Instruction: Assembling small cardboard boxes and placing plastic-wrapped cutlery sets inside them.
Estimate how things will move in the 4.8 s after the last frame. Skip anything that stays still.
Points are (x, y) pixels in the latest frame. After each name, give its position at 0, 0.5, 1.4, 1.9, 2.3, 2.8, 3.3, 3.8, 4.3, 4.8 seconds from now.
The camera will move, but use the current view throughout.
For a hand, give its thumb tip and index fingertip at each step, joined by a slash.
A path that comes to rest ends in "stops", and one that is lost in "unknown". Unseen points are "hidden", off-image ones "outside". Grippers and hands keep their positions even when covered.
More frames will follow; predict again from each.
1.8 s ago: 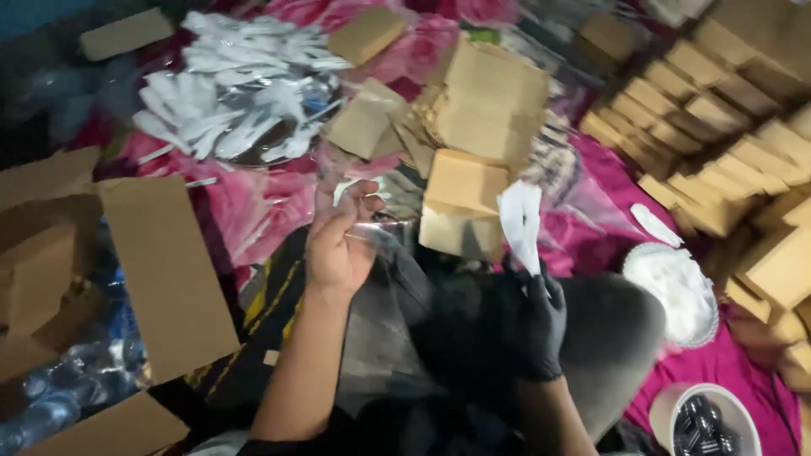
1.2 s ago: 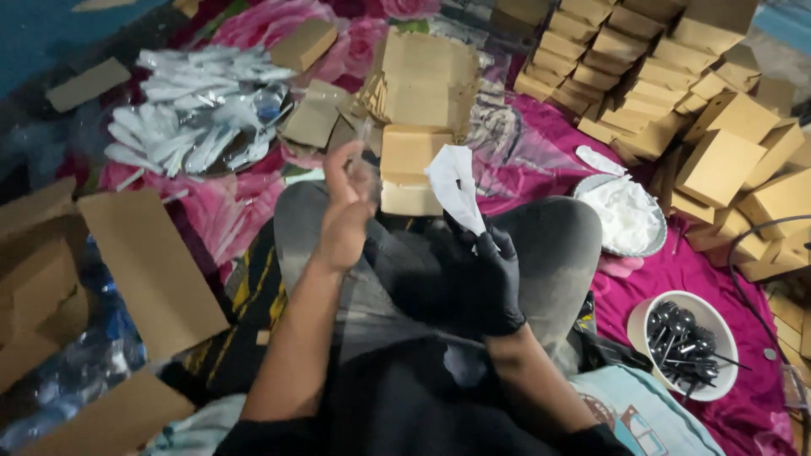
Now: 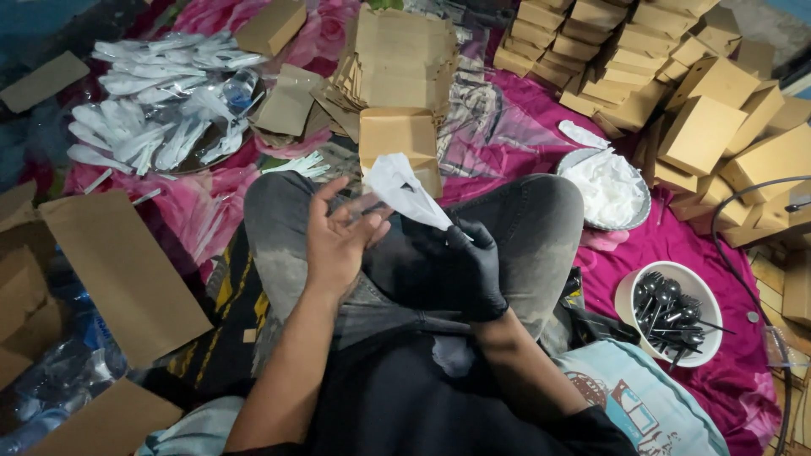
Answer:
black plastic cutlery wrapped in white napkin: (405, 193) (412, 181) (403, 221) (407, 220) (407, 218) (436, 195) (375, 223) (397, 208) (424, 194) (420, 200)
clear plastic sleeve: (359, 209) (355, 200) (303, 179) (294, 173) (313, 191) (316, 182) (411, 227) (367, 228) (318, 229) (218, 225)
left hand: (377, 217)/(343, 180) (362, 201)/(342, 192) (304, 187)/(277, 178) (324, 199)/(297, 188) (337, 209)/(300, 187) (334, 210)/(318, 183) (392, 235)/(400, 224) (397, 236)/(398, 234) (283, 248)/(282, 245) (214, 231)/(197, 226)
right hand: (452, 229)/(455, 224) (448, 223)/(452, 217) (446, 239)/(456, 233) (451, 243)/(460, 235) (470, 235)/(474, 231) (469, 233)/(471, 231) (436, 245)/(444, 242) (446, 236)/(450, 232) (467, 226)/(473, 219) (468, 232)/(473, 231)

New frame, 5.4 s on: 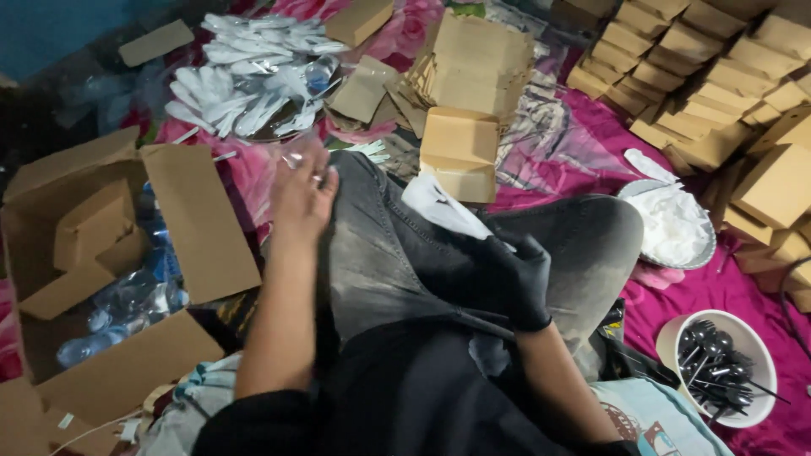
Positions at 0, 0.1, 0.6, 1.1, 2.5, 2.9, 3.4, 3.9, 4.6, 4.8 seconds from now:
black plastic cutlery wrapped in white napkin: (442, 206) (439, 210) (447, 212) (457, 209) (451, 221) (452, 217) (449, 215) (434, 207) stops
clear plastic sleeve: (299, 146) (331, 144) (370, 155) (385, 171) (397, 188) (390, 185) (412, 199) (407, 182) (398, 176) (409, 177)
left hand: (302, 155)/(297, 147) (337, 155)/(331, 150) (377, 166)/(360, 156) (391, 178)/(380, 167) (415, 198)/(411, 168) (425, 200)/(418, 171) (445, 208)/(439, 183) (436, 203)/(428, 182) (437, 207)/(431, 190) (453, 214)/(450, 199)
right hand: (489, 240)/(497, 236) (484, 241)/(494, 235) (490, 239)/(501, 230) (487, 242)/(498, 232) (508, 281)/(518, 272) (508, 279)/(518, 269) (481, 246)/(493, 234) (488, 250)/(499, 237) (477, 249)/(486, 249) (477, 250)/(486, 252)

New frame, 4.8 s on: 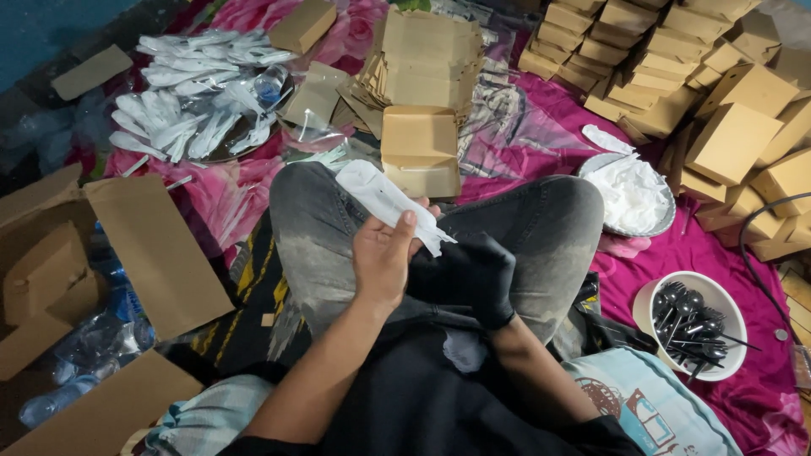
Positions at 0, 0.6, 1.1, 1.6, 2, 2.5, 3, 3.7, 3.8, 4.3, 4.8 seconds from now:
black plastic cutlery wrapped in white napkin: (389, 204) (393, 195) (397, 193) (375, 168) (189, 16) (217, 51) (232, 66) (300, 52) (314, 50) (332, 52) (343, 73)
clear plastic sleeve: (364, 181) (386, 189) (396, 190) (373, 166) (193, 16) (222, 52) (234, 66) (301, 52) (316, 50) (333, 51) (344, 72)
toothpick in white-green paper wrapper: hidden hidden hidden hidden hidden hidden hidden (418, 107) (419, 107) (407, 120) (409, 115)
left hand: (412, 213)/(408, 198) (436, 227)/(432, 212) (448, 237)/(448, 222) (425, 199)/(429, 194) (272, 36)/(269, 23) (267, 40)/(262, 43) (281, 60)/(272, 70) (352, 71)/(338, 73) (364, 72)/(353, 74) (380, 75)/(370, 76) (391, 100)/(378, 111)
right hand: (445, 245)/(454, 245) (446, 244)/(474, 230) (436, 244)/(461, 213) (420, 213)/(437, 174) (373, 148)/(370, 141) (339, 156)/(348, 149) (336, 136)/(342, 146) (426, 120)/(426, 114) (430, 119)/(430, 116) (419, 134)/(422, 131) (422, 129)/(422, 123)

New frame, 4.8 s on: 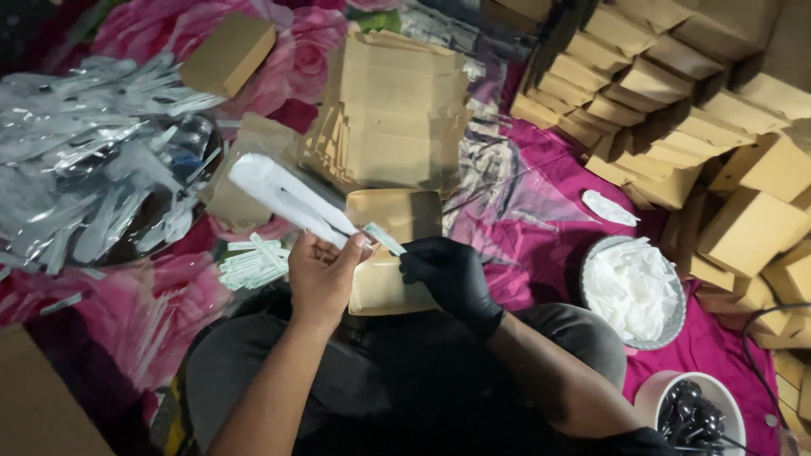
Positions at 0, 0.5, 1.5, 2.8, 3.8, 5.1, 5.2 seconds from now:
black plastic cutlery wrapped in white napkin: (291, 200) (292, 213) (316, 222) (328, 216) (321, 219) stops
clear plastic sleeve: (293, 199) (295, 210) (319, 220) (331, 217) (325, 217) stops
left hand: (362, 237)/(345, 243) (362, 249)/(341, 256) (378, 262)/(369, 253) (377, 266)/(367, 251) (383, 264)/(370, 258) (383, 248)/(369, 243) (381, 247)/(366, 241)

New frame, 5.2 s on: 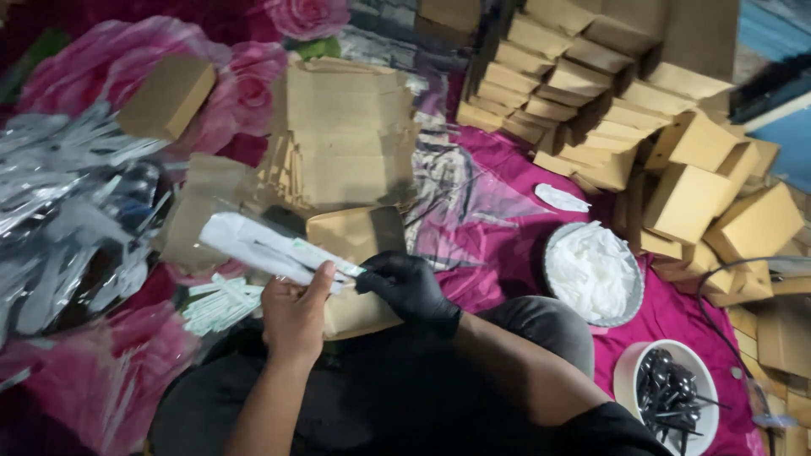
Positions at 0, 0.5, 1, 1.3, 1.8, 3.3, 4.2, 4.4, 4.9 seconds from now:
black plastic cutlery wrapped in white napkin: (264, 250) (260, 253) (268, 254) (276, 256) (290, 259) (283, 259) (249, 254) (264, 261) (272, 265)
clear plastic sleeve: (267, 248) (263, 251) (272, 252) (280, 255) (293, 257) (286, 256) (255, 254) (268, 259) (276, 263)
toothpick in white-green paper wrapper: (327, 258) (323, 261) (325, 261) (328, 261) (333, 264) (325, 263) (294, 254) (309, 259) (317, 264)
left hand: (334, 267)/(320, 264) (327, 275)/(322, 264) (335, 277)/(328, 279) (343, 279)/(335, 266) (353, 281)/(352, 273) (342, 277)/(344, 265) (318, 268)/(315, 256) (334, 271)/(332, 259) (334, 275)/(333, 270)
right hand: (362, 281)/(363, 277) (364, 287)/(364, 284) (364, 288)/(363, 285) (364, 287)/(363, 282) (365, 286)/(367, 283) (362, 285)/(363, 285) (388, 285)/(370, 256) (373, 280)/(364, 238) (366, 279)/(364, 268)

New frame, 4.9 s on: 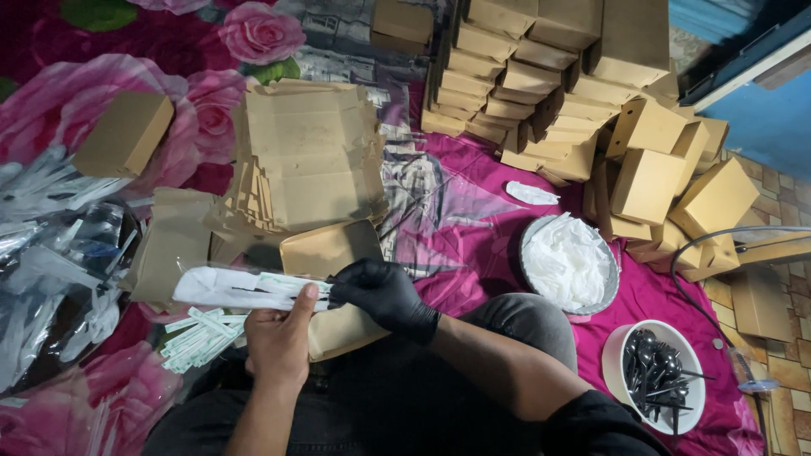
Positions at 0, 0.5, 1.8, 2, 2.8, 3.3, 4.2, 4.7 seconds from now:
black plastic cutlery wrapped in white napkin: (243, 290) (208, 291) (276, 274) (278, 272) (215, 300) (219, 277) (144, 318) (126, 296)
clear plastic sleeve: (248, 288) (214, 288) (277, 275) (282, 273) (216, 299) (218, 273) (146, 317) (132, 293)
toothpick in white-green paper wrapper: (290, 284) (252, 281) (295, 275) (302, 275) (257, 297) hidden hidden (169, 280)
left hand: (308, 293)/(307, 288) (277, 289)/(273, 278) (314, 287)/(301, 291) (312, 283)/(302, 280) (285, 318)/(274, 334) (249, 316)/(252, 285) (187, 321)/(197, 327) (209, 279)/(211, 303)
right hand: (342, 293)/(339, 283) (346, 280)/(339, 275) (331, 304)/(327, 300) (334, 301)/(332, 298) (256, 323)/(244, 319) (121, 394)/(105, 399) (157, 355)/(157, 347) (370, 275)/(365, 247)

